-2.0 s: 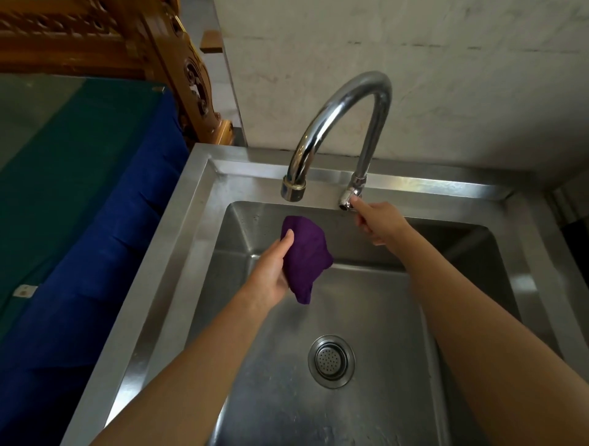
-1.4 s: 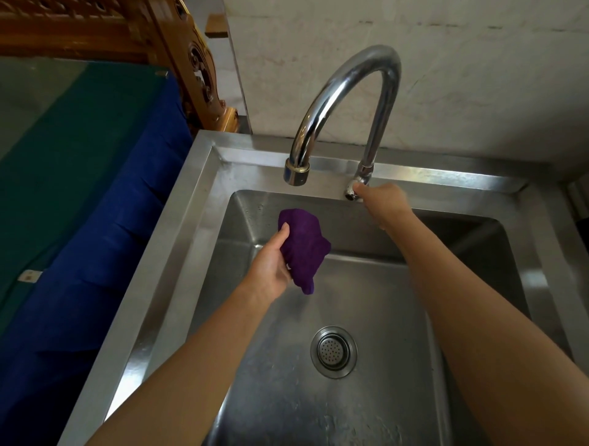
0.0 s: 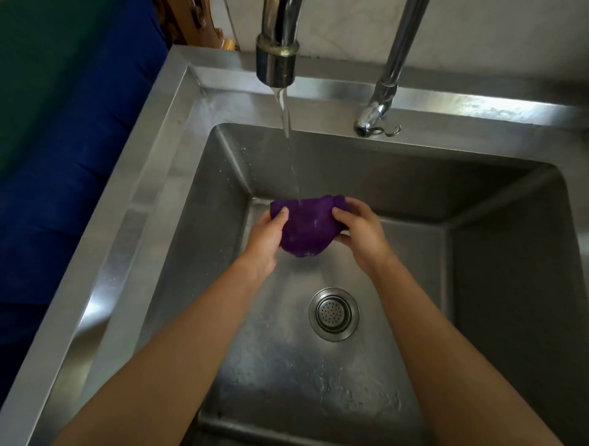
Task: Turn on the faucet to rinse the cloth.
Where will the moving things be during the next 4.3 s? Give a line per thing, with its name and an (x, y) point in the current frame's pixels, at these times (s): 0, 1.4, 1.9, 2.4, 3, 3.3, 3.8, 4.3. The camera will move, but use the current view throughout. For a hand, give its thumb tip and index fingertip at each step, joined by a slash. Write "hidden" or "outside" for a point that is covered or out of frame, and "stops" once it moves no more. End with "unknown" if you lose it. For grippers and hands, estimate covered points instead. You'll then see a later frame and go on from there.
purple cloth: (308, 224) (298, 215) (306, 212) (303, 210) (302, 217) (305, 218) (299, 228) (300, 211)
left hand: (287, 208)/(293, 203) (286, 190)/(302, 198) (286, 189)/(296, 198) (288, 185)/(301, 199) (278, 181)/(295, 207) (281, 178)/(293, 201) (276, 208)/(286, 206) (295, 181)/(297, 190)
right hand: (333, 211)/(336, 200) (292, 181)/(304, 193) (310, 188)/(309, 181) (299, 190)/(309, 198) (305, 176)/(307, 206) (300, 178)/(295, 205) (284, 211)/(289, 218) (314, 190)/(309, 187)

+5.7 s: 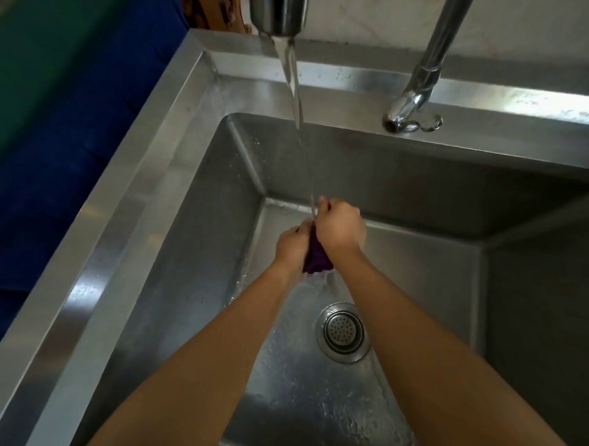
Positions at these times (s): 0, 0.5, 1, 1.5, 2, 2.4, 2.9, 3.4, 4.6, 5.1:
purple cloth: (317, 252) (317, 229) (313, 243) (322, 244) (319, 239) (315, 239) (316, 233) (315, 254) (312, 262) (319, 237)
left hand: (308, 217)/(317, 236) (301, 216)/(312, 217) (300, 203)/(323, 219) (312, 205)/(322, 223) (314, 214)/(327, 224) (302, 207)/(311, 218) (315, 202)/(328, 217) (314, 214)/(325, 225) (308, 207)/(329, 216) (318, 192)/(348, 204)
right hand: (325, 195)/(326, 214) (321, 226)/(325, 210) (315, 220)/(322, 209) (338, 206)/(332, 222) (329, 201)/(327, 213) (326, 212)/(327, 225) (311, 213)/(324, 212) (319, 198)/(321, 207) (303, 201)/(311, 209) (334, 183)/(330, 177)

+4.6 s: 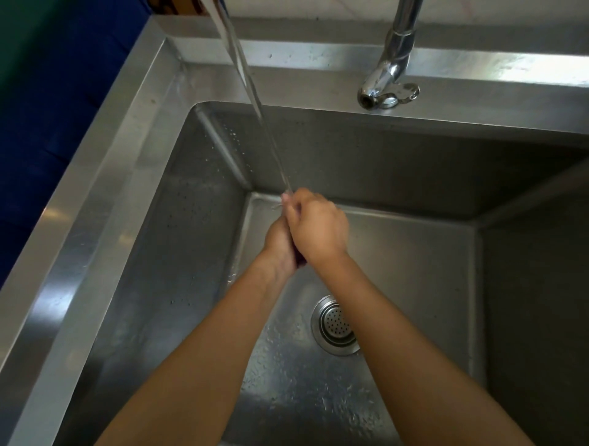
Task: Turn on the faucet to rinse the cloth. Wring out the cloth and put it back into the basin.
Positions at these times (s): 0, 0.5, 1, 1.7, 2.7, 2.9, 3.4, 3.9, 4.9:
purple cloth: (300, 255) (305, 228) (312, 223) (308, 225) (311, 222) (315, 221) (303, 222) (298, 225) (304, 224)
chrome faucet lever handle: (405, 94) (405, 94) (405, 94) (404, 98) (406, 110) stops
left hand: (292, 198)/(314, 205) (300, 182)/(333, 192) (313, 198)/(323, 198) (299, 190)/(302, 204) (294, 198)/(321, 201) (289, 187)/(313, 205) (282, 184)/(303, 214) (270, 183)/(286, 203) (277, 181)/(301, 208)
right hand: (285, 192)/(295, 200) (316, 171)/(312, 165) (417, 107)/(371, 128) (423, 78)/(383, 125) (298, 219)/(301, 186) (308, 209)/(316, 204) (319, 197)/(313, 218) (304, 185)/(302, 206) (313, 178)/(304, 200)

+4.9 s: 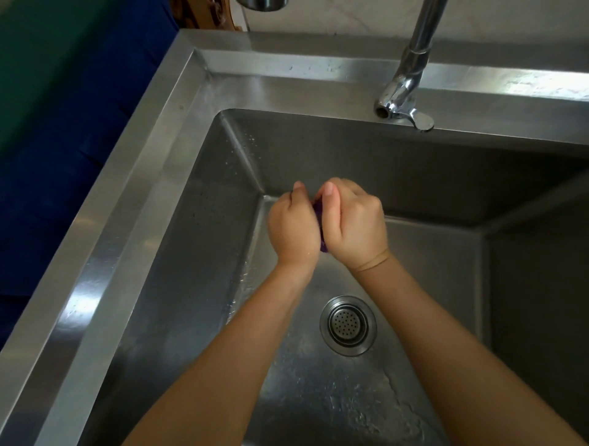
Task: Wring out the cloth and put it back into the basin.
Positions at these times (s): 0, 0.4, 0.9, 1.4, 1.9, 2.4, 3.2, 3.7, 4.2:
purple cloth: (320, 223) (327, 218) (333, 221) (346, 220) (344, 226) (345, 213) (326, 199) (375, 198) (420, 221)
left hand: (295, 183)/(317, 209) (303, 173)/(320, 205) (306, 190)/(319, 208) (325, 166)/(334, 192) (331, 162)/(326, 191) (339, 150)/(326, 176) (333, 163)/(346, 213) (373, 190)/(371, 168) (378, 246)/(411, 207)
right hand: (332, 180)/(321, 201) (349, 177)/(330, 198) (357, 189)/(339, 206) (348, 167)/(343, 197) (350, 179)/(346, 206) (339, 166)/(318, 187) (352, 152)/(353, 191) (399, 177)/(387, 180) (451, 179)/(455, 182)

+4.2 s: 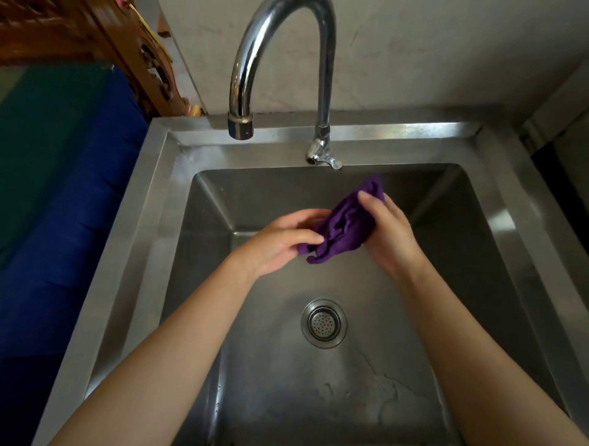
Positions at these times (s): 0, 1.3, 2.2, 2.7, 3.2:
purple cloth: (344, 224) hidden hidden outside outside

